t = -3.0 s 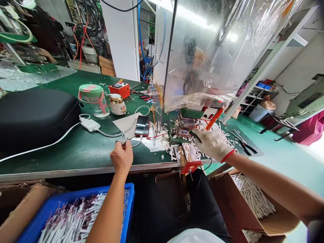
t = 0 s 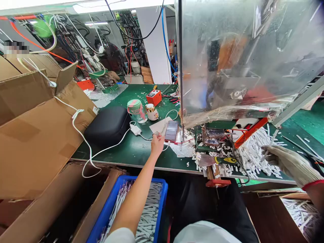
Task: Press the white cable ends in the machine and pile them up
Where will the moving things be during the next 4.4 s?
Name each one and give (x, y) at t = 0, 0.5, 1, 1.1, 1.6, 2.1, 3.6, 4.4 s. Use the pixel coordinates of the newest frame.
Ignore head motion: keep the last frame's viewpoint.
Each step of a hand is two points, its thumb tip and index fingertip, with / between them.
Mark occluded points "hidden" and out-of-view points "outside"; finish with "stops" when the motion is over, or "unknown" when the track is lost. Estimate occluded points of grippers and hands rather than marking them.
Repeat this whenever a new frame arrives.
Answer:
white cable piece: hidden hidden (260, 165) (246, 165) (223, 166) (216, 159) (216, 160) (198, 170)
white cable piece: hidden hidden hidden hidden hidden hidden (275, 130) (217, 161)
left hand: (163, 136)/(161, 134) (172, 139)/(167, 137) (174, 139)/(167, 137) (175, 139)/(168, 137) (170, 147)/(169, 147) (177, 171)/(178, 174) (222, 153)/(215, 159) (201, 164)/(198, 173)

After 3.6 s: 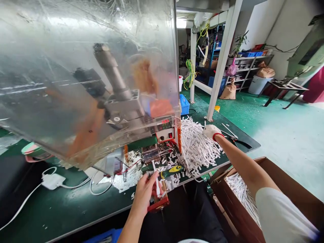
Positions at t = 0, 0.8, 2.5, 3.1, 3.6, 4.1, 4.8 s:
bunch of white cables: hidden hidden hidden (121, 206) (117, 213) (135, 203) (141, 181)
white cable piece: (156, 180) (130, 207) hidden hidden hidden hidden hidden
white cable piece: (205, 126) (159, 180) hidden (128, 207) (125, 211) hidden hidden
white cable piece: hidden hidden (206, 132) (159, 177) (158, 178) (156, 175) (156, 175)
left hand: (159, 171)/(158, 178) (132, 198)/(132, 210) unknown
right hand: (203, 124)/(205, 124) (154, 168)/(159, 174) (202, 140)/(205, 140) (158, 171)/(164, 177) (154, 169)/(158, 174) (153, 193)/(157, 193) (186, 143)/(186, 143)

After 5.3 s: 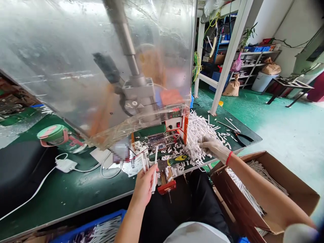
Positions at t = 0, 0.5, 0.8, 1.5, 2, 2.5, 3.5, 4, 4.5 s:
bunch of white cables: (146, 165) (135, 178) (133, 180) (147, 178) (139, 172) (145, 166) (134, 183) (146, 179) (154, 164)
white cable piece: (155, 169) (146, 181) (143, 183) hidden hidden hidden hidden hidden hidden
white cable piece: (199, 145) (167, 168) (165, 164) (163, 161) (163, 161) (155, 166) hidden hidden hidden
white cable piece: hidden hidden hidden hidden hidden (186, 155) (163, 165) stops
left hand: (158, 163)/(157, 172) (148, 176)/(149, 184) (144, 178)/(146, 186) (157, 184)/(157, 191) (151, 168)/(145, 179) (157, 161)/(156, 168) (148, 180)/(150, 190) (152, 184)/(147, 192) (167, 160)/(164, 168)
right hand: (197, 140)/(197, 144) (162, 157)/(164, 171) (161, 155)/(161, 167) (163, 174)/(169, 177) (194, 139)/(199, 142) (183, 150)/(186, 153) (162, 152)/(167, 156) (187, 150)/(191, 156) (191, 129)/(192, 131)

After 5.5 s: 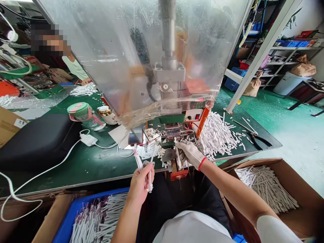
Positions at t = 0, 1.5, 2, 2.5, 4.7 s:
bunch of white cables: (143, 170) (168, 147) (152, 161) (146, 166) (158, 157)
white cable piece: (178, 155) (176, 153) (160, 162) hidden hidden
white cable piece: hidden hidden (187, 154) (178, 153) (168, 159)
left hand: (153, 162)/(150, 174) (180, 147)/(177, 152) (163, 157)/(161, 164) (157, 161)/(156, 169) (170, 157)/(162, 164)
right hand: (174, 144)/(178, 148) (208, 123)/(207, 124) (187, 148)/(187, 161) (175, 146)/(174, 154) (204, 116)/(205, 120)

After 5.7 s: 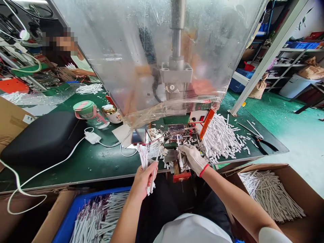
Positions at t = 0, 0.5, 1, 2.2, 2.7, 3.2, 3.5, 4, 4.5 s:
bunch of white cables: (146, 165) (155, 163) (153, 159) (147, 169) (146, 170) (160, 167) (169, 171) (157, 160) (168, 154)
white cable piece: (180, 154) (179, 155) (181, 153) (156, 167) hidden hidden hidden hidden hidden
left hand: (158, 161)/(151, 176) (169, 166)/(161, 176) (165, 156)/(159, 163) (159, 164)/(158, 171) (158, 165)/(157, 173) (172, 174)/(164, 182) (179, 185)/(174, 185) (169, 155)/(161, 163) (179, 151)/(176, 157)
right hand: (178, 147)/(181, 151) (178, 151)/(182, 155) (212, 134)/(211, 135) (178, 145)/(180, 149) (177, 144)/(179, 149) (185, 161)/(187, 166) (187, 173)/(190, 181) unknown

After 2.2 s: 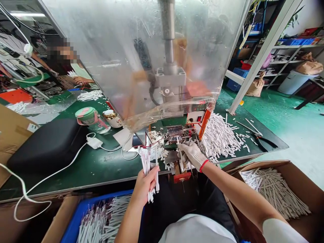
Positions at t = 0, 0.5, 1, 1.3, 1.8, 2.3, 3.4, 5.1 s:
bunch of white cables: (148, 171) (147, 172) (161, 168) (169, 172) (157, 161) (168, 155) (149, 171) (166, 156)
left hand: (159, 165)/(159, 173) (158, 166)/(158, 175) (173, 175)/(165, 183) (179, 185)/(174, 185) (169, 157)/(162, 165) (179, 152)/(176, 158) (159, 165)/(158, 174) (176, 151)/(173, 158)
right hand: (178, 146)/(180, 149) (177, 145)/(179, 150) (184, 161)/(187, 166) (186, 173)/(189, 180) unknown

